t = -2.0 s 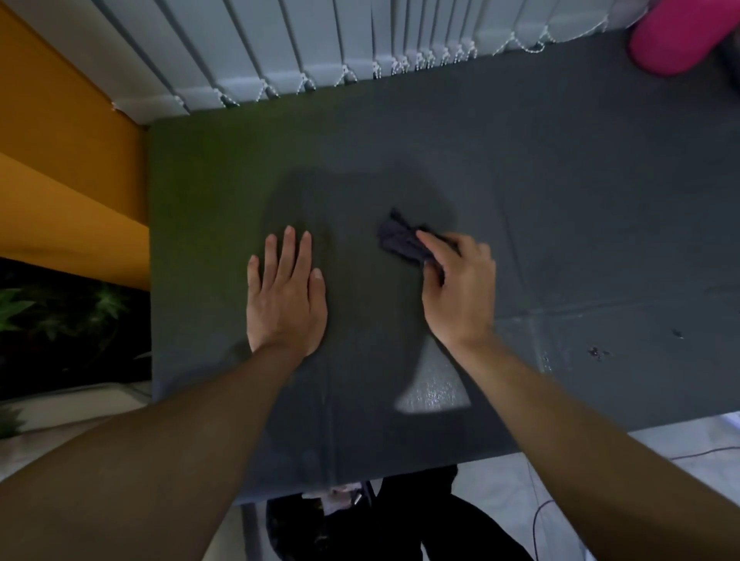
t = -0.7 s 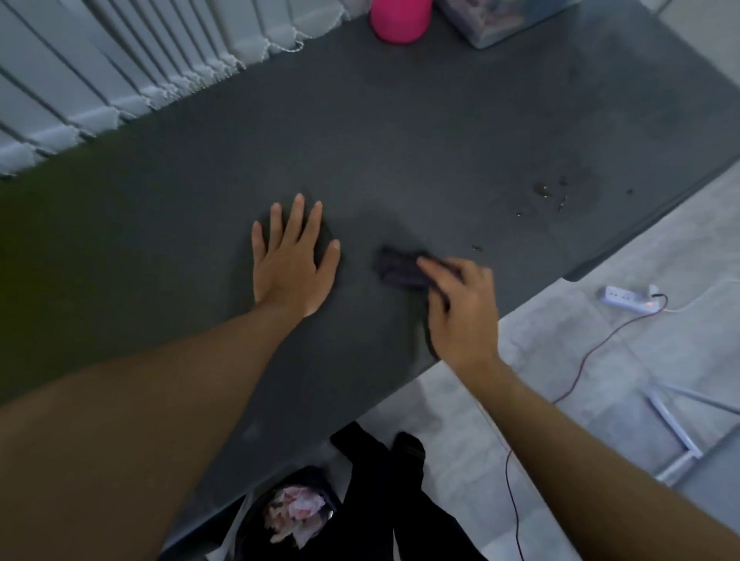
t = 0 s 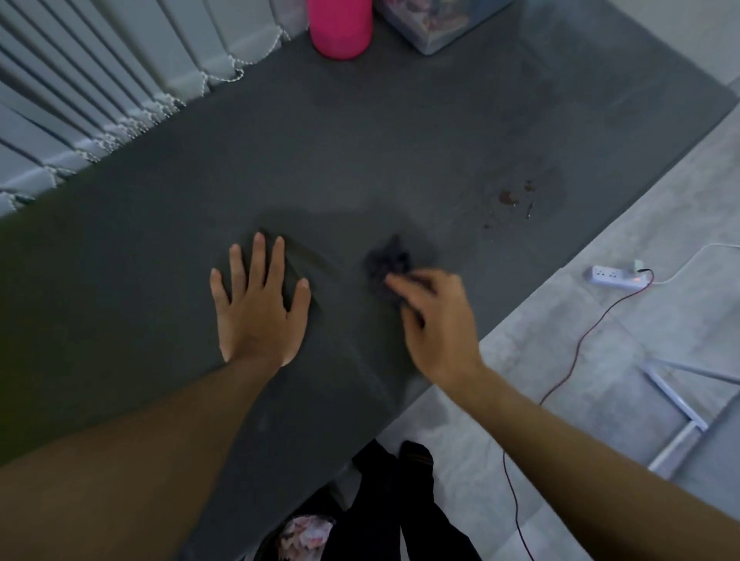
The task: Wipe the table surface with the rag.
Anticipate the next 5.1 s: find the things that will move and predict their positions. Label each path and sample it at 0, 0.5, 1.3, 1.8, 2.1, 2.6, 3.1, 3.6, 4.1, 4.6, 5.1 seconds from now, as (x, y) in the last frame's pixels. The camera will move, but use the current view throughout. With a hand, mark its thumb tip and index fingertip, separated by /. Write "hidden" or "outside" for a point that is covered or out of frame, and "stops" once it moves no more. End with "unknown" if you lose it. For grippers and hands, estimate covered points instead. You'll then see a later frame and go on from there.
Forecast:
dark purple rag: (391, 266) (338, 266) (332, 150) (266, 119) (291, 94) (376, 116) (427, 162) (490, 173) (498, 164) (458, 142) (439, 111)
left hand: (300, 280)/(271, 238) (295, 272)/(271, 237) (246, 223)/(218, 189) (247, 223)/(218, 190) (248, 224)/(220, 192) (249, 221)/(226, 190) (297, 191)/(280, 174) (408, 157)/(388, 121) stops
right hand: (411, 298)/(393, 275) (365, 290)/(344, 270) (343, 182)/(329, 155) (282, 148)/(261, 131) (316, 106)/(296, 85) (400, 140)/(386, 111) (441, 198)/(429, 167) (493, 207)/(481, 185) (510, 197)/(495, 175) (481, 162)/(464, 143) (469, 116)/(448, 107)

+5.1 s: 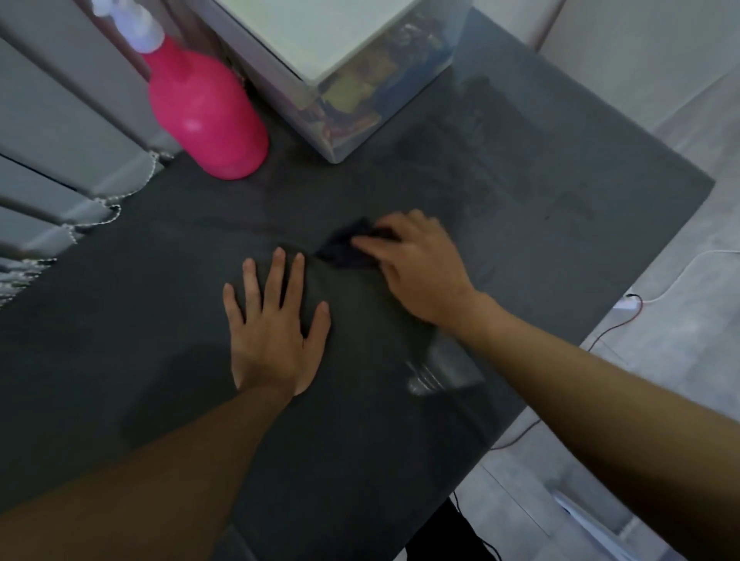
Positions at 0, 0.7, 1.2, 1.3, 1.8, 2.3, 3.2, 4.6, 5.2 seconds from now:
dark purple rag: (348, 245) (411, 181) (450, 257) (427, 299) (496, 296) (548, 229) (498, 146) (526, 74) (535, 106)
left hand: (319, 304)/(291, 259) (320, 304)/(292, 258) (321, 303)/(305, 258) (321, 304)/(306, 261) (431, 239)/(411, 188) (434, 234)/(409, 186) (435, 232)/(388, 187) stops
right hand: (384, 250)/(360, 236) (432, 214)/(411, 186) (464, 293)/(444, 267) (459, 326)/(434, 309) (533, 313)/(508, 293) (580, 242)/(565, 213) (531, 157)/(516, 131) (542, 103)/(527, 75) (542, 142)/(522, 120)

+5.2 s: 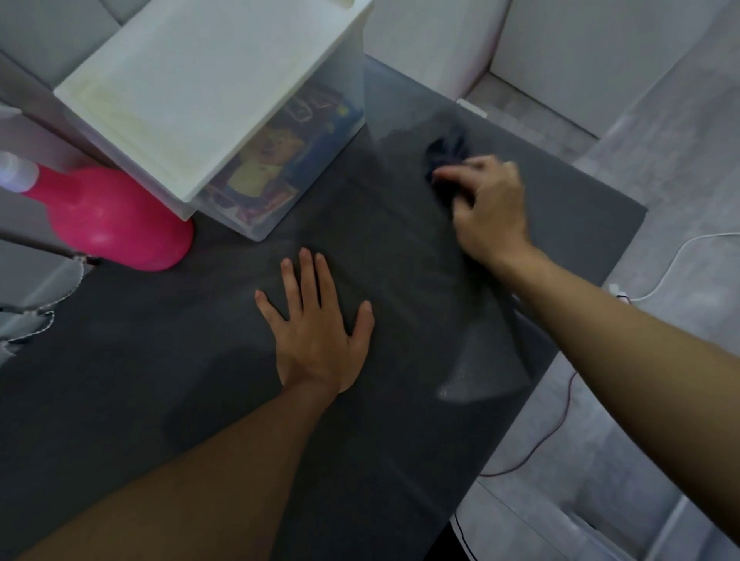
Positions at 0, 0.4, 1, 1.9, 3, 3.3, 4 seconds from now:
dark purple rag: (446, 160) (518, 175) (524, 253) (488, 164) (322, 195) (330, 191) (471, 185)
right hand: (459, 193)/(437, 173) (527, 212)/(508, 186) (544, 284)/(517, 267) (501, 196)/(478, 173) (358, 219)/(321, 222) (364, 218)/(331, 214) (488, 211)/(477, 187)

